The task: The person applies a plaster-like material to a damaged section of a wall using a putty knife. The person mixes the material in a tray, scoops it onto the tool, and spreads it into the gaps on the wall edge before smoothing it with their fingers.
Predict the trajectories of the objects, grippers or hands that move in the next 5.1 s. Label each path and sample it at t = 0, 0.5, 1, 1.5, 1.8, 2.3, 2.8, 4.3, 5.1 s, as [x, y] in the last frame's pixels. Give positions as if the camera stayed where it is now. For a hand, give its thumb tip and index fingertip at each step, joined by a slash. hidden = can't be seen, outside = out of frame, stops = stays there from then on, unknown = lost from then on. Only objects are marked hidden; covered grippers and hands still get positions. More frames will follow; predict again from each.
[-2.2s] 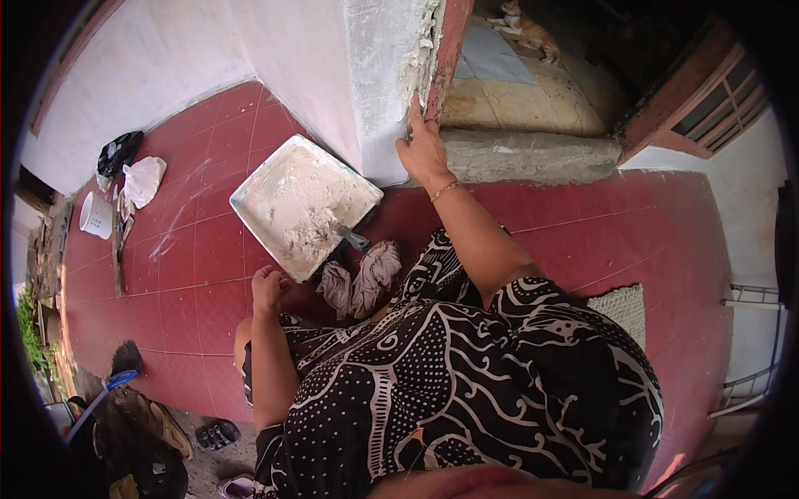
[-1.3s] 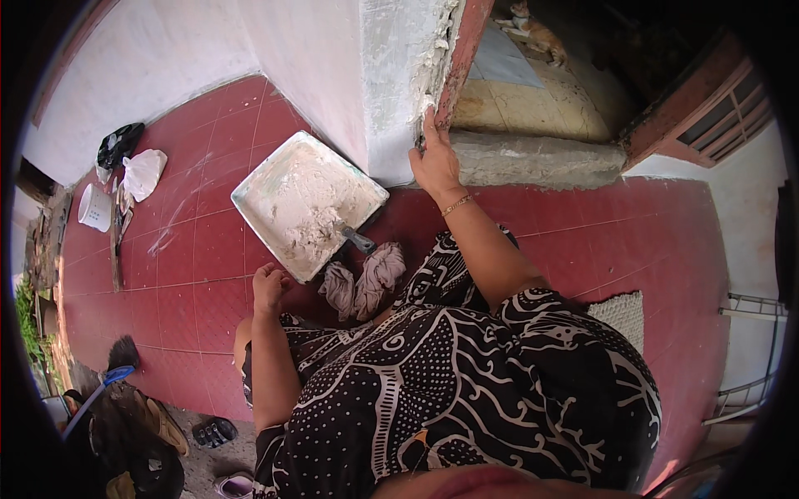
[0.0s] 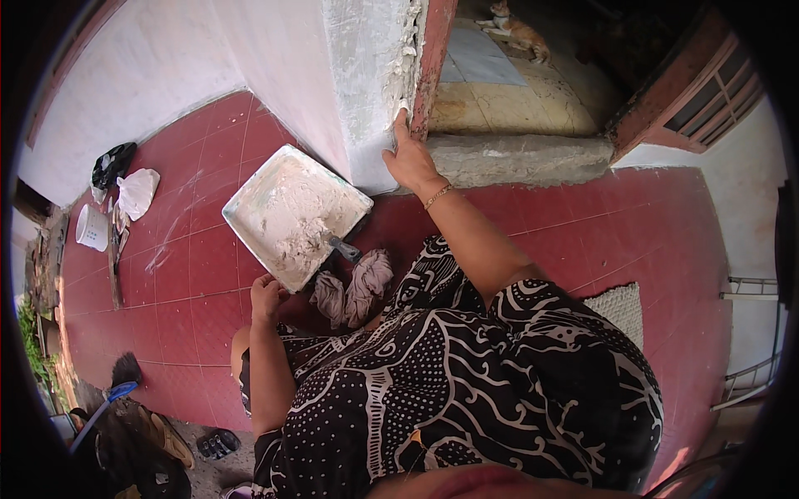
right hand: [387, 148]/[407, 107] [385, 153]/[398, 117] [402, 148]/[413, 112] [397, 149]/[407, 108] [411, 145]/[410, 107] [408, 148]/[407, 109] [403, 134]/[404, 89] [408, 136]/[410, 97] [411, 126]/[410, 83]

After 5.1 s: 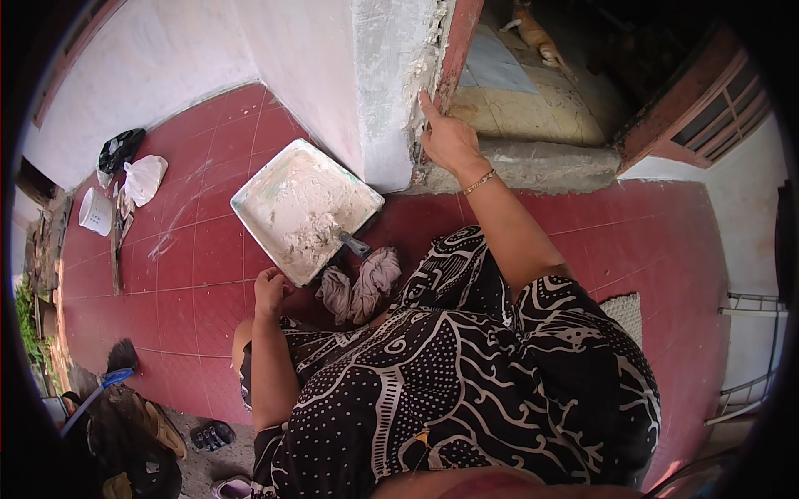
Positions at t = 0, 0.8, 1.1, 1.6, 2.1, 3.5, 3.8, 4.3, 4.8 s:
right hand: [428, 126]/[430, 84] [431, 134]/[430, 94] [436, 113]/[437, 67] [426, 178]/[423, 138] [422, 179]/[419, 145] [426, 164]/[428, 124] [422, 151]/[422, 112] [418, 142]/[425, 97] [412, 160]/[428, 118]

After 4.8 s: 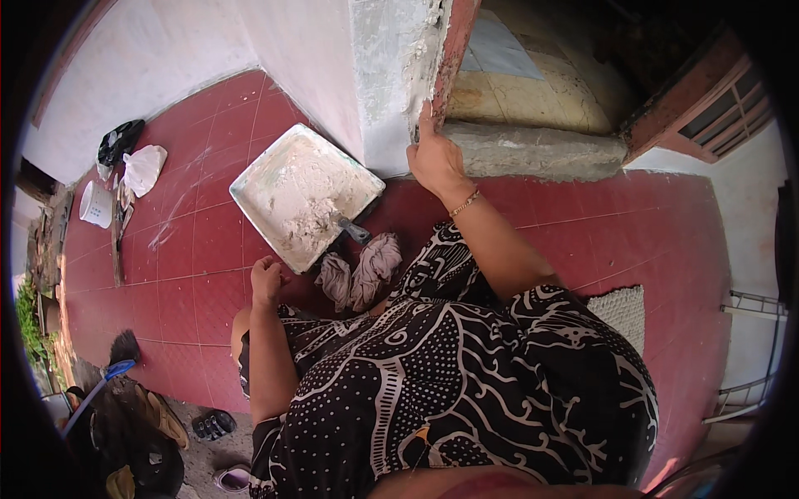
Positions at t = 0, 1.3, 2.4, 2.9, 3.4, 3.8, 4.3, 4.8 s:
right hand: [413, 145]/[430, 102] [402, 98]/[430, 61] [426, 93]/[436, 49] [427, 134]/[432, 88] [434, 141]/[430, 98] [440, 143]/[420, 112] [430, 155]/[405, 121] [418, 144]/[394, 109]

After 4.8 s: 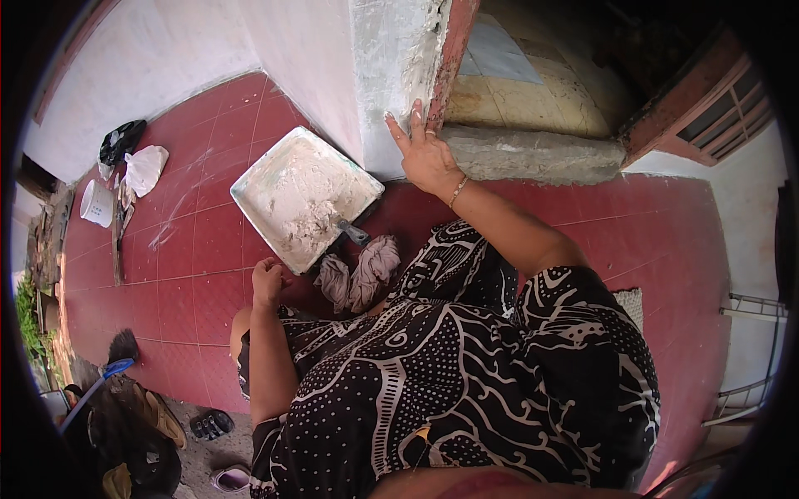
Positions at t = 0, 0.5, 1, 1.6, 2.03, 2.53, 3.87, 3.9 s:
right hand: [416, 147]/[393, 111] [421, 170]/[418, 127] [424, 159]/[422, 123] [429, 149]/[425, 111] [434, 166]/[424, 131] [444, 161]/[425, 128] [413, 174]/[417, 131] [411, 176]/[418, 133]

